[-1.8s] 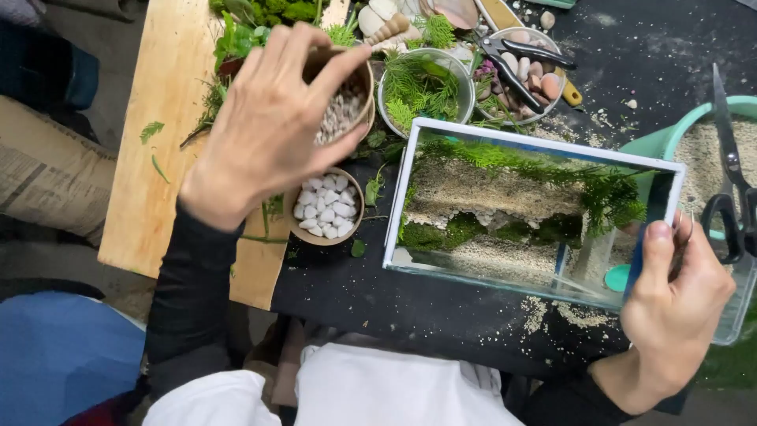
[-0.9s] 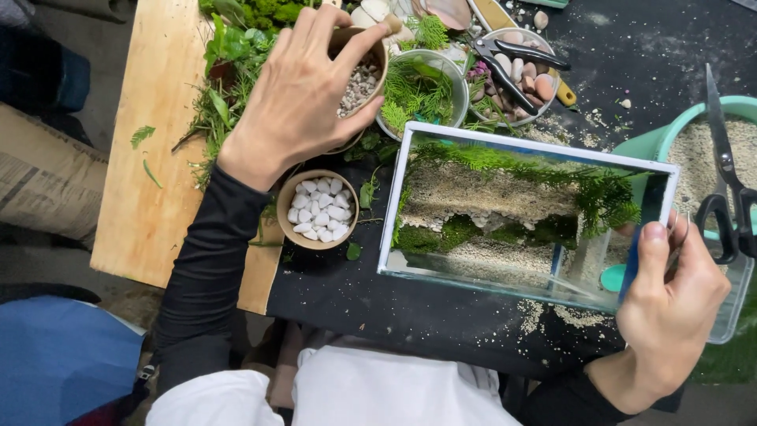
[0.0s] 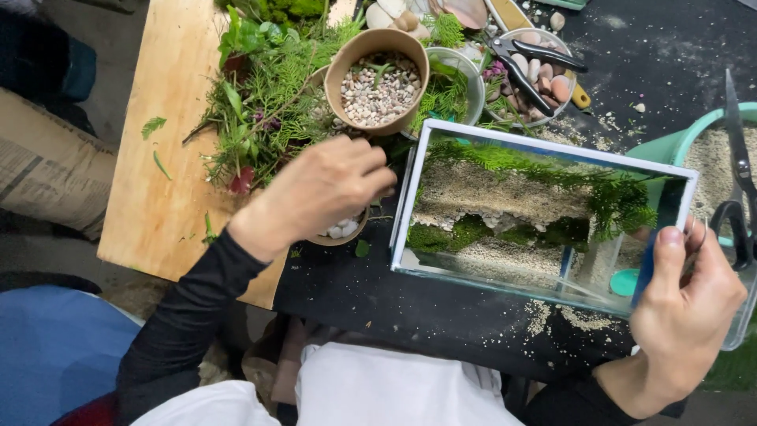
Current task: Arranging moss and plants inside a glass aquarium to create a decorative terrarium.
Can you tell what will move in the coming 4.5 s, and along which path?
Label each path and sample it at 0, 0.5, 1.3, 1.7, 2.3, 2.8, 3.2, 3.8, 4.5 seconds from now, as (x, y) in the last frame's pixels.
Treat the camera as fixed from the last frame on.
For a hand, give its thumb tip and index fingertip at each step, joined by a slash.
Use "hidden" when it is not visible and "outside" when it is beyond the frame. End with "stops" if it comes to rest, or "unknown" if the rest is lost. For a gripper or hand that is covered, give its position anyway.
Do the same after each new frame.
metal tweezers: hidden hidden hidden hidden hidden (539, 230) (439, 173) (496, 183) (516, 194)
small feathery green sprig: hidden hidden hidden hidden (400, 163) (424, 160) (415, 161) (448, 179) (485, 198)
left hand: (376, 180)/(378, 179) (379, 188)/(376, 201) (360, 183)/(363, 198) (347, 185)/(368, 191) (331, 168)/(377, 158) (359, 164)/(398, 156) (389, 163)/(408, 160) (388, 165)/(415, 143) (488, 203)/(467, 187)
right hand: (674, 229)/(657, 229) (672, 230)/(652, 240) (671, 231)/(649, 243) (670, 232)/(650, 244) (725, 229)/(730, 205) (508, 216)/(503, 179) (451, 163)/(446, 152) (489, 176)/(468, 160) (470, 208)/(460, 205)

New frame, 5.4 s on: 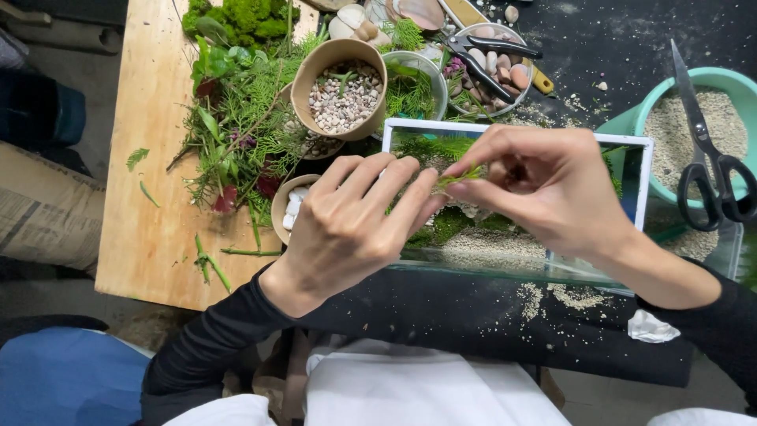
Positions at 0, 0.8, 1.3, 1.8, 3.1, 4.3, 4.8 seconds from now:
metal tweezers: (511, 175) (501, 196) (496, 207) (506, 201) (447, 186) hidden hidden
small feathery green sprig: (457, 179) (459, 174) (452, 182) (455, 185) (431, 175) hidden hidden
left hand: (444, 193)/(430, 169) (428, 174)/(418, 173) (421, 174)/(412, 185) (431, 184)/(418, 182) (415, 170)/(408, 145) (398, 163)/(411, 144) (394, 162)/(412, 145)
right hand: (455, 191)/(449, 179) (530, 196)/(514, 174) (477, 221)/(466, 186) (490, 210)/(475, 178) (453, 193)/(453, 179) (440, 189)/(451, 180) (444, 181)/(451, 186)

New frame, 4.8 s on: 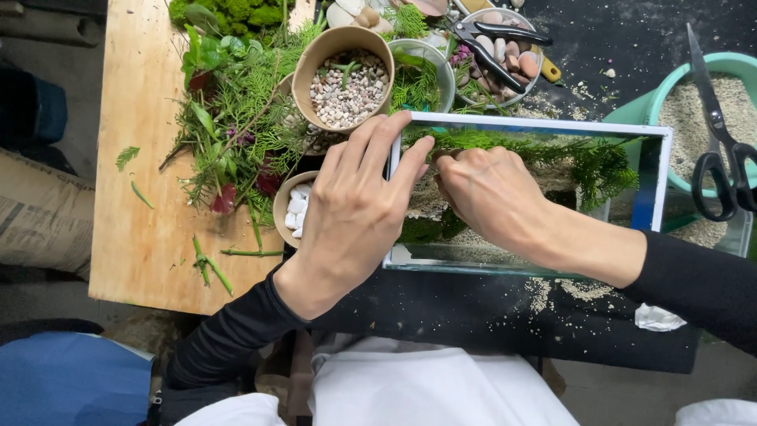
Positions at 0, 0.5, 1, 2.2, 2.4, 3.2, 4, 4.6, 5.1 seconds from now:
short green stem piece: (200, 259) (200, 259) (200, 259) hidden hidden hidden (171, 233) (196, 242) hidden
left hand: (406, 156)/(425, 137) (416, 156)/(427, 138) (425, 161)/(427, 138) (225, 236)/(211, 230) (253, 233)/(241, 221) (234, 228)/(218, 221) (194, 226)/(185, 218) (200, 250)/(188, 254) (235, 201)/(210, 199)
right hand: (451, 173)/(458, 178) (449, 171)/(463, 184) (447, 176)/(466, 186) (542, 234)/(541, 205) stops

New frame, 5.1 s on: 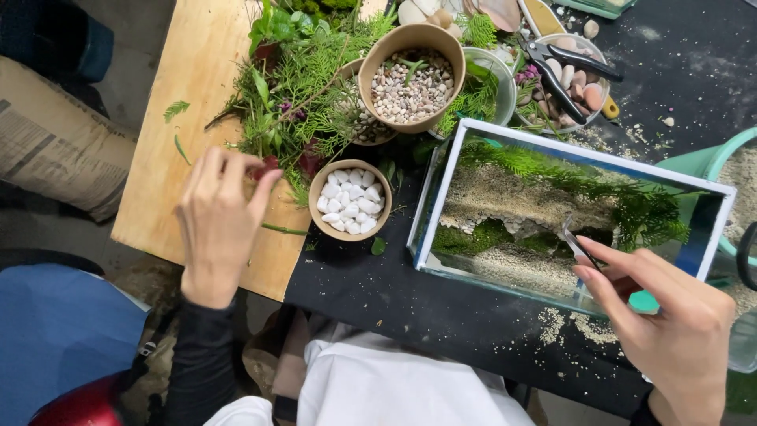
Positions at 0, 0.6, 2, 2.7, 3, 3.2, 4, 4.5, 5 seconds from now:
metal tweezers: (581, 251) (578, 249) (578, 249) (578, 249) (578, 248) (579, 249) (573, 250) (546, 195) (396, 137)
broad-leaved green cutting: (261, 88) (261, 88) (261, 88) (261, 88) (261, 88) (261, 88) (283, 99) (308, 86) (310, 86)
leafy branch with brown stem: (259, 114) (257, 114) (259, 75) (258, 91) stops
left hand: (277, 175)/(255, 168) (226, 147)/(223, 135) (257, 123)/(236, 95) (275, 128)/(252, 142) (295, 147)/(276, 151) (307, 149)/(275, 150) (270, 133)/(265, 135) (293, 130)/(290, 128) (306, 139)/(300, 130)
right hand: (579, 274)/(583, 244) (578, 271)/(581, 242) (576, 272)/(581, 241) (577, 272)/(581, 242) (576, 272)/(582, 241) (577, 272)/(585, 242) (574, 276)/(574, 247) (531, 218)/(532, 186) (396, 144)/(384, 105)

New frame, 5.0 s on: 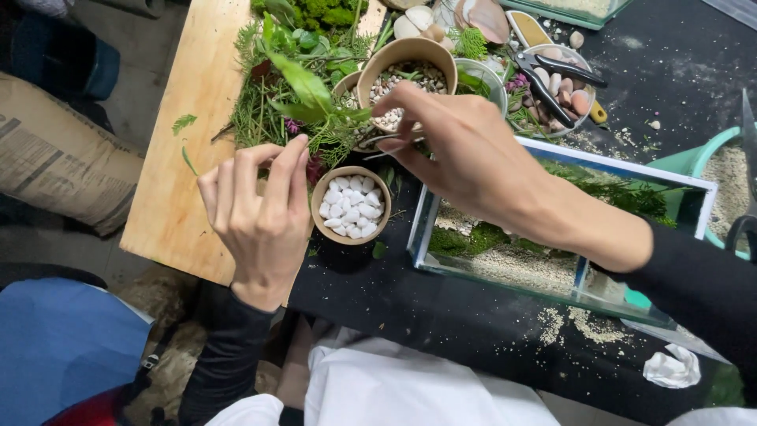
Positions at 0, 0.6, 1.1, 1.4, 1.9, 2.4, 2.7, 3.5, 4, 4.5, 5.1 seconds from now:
metal tweezers: (392, 142) (350, 96) (370, 88) (388, 111) (403, 73) (523, 146) (518, 174) (509, 137) (534, 117) (531, 115) (520, 117)
broad-leaved green cutting: (310, 95) (309, 77) (295, 73) (310, 72) (378, 74) (466, 128) (463, 158) (280, 164) (286, 182) (295, 187) (295, 187)
left hand: (306, 147)/(300, 138) (298, 144)/(298, 134) (287, 145)/(290, 136) (301, 140)/(304, 129) (347, 144)/(336, 123) (424, 176)/(391, 138) (443, 172)/(428, 147) (253, 164)/(252, 159) (261, 166)/(252, 151) (284, 115)/(266, 95) (260, 99)/(264, 86)
right hand: (392, 149)/(379, 113) (348, 102)/(343, 98) (382, 93)/(347, 65) (357, 136)/(336, 88) (384, 84)/(360, 81) (457, 132)/(458, 121) (457, 176)/(456, 149) (466, 143)/(460, 124) (487, 118)/(481, 98) (493, 115)/(480, 102) (482, 121)/(472, 110)

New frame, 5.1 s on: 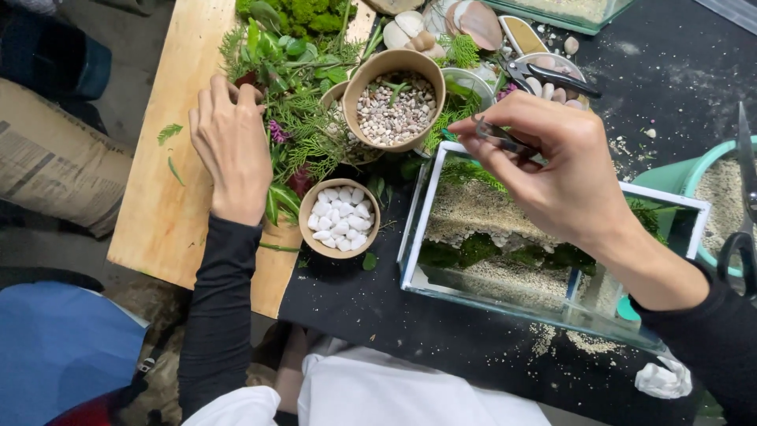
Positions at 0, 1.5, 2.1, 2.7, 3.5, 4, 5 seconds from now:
metal tweezers: (506, 140) (442, 94) (446, 93) (467, 60) (528, 157) (543, 175) (540, 219)
thin narrow-leaved green sprig: hidden (388, 109) (395, 108) (415, 75) (476, 167) (489, 180) (486, 187)
left hand: (246, 109)/(250, 96) (369, 125)/(348, 109) (388, 140)/(367, 136) (348, 127)/(331, 134) (473, 189)/(453, 172) (468, 185)/(454, 180) (473, 188)/(457, 184)
right hand: (468, 143)/(457, 131) (402, 119)/(404, 102) (410, 116)/(412, 98) (426, 80)/(429, 72) (474, 179)/(471, 168) (530, 199)/(511, 142) (524, 227)/(516, 191)

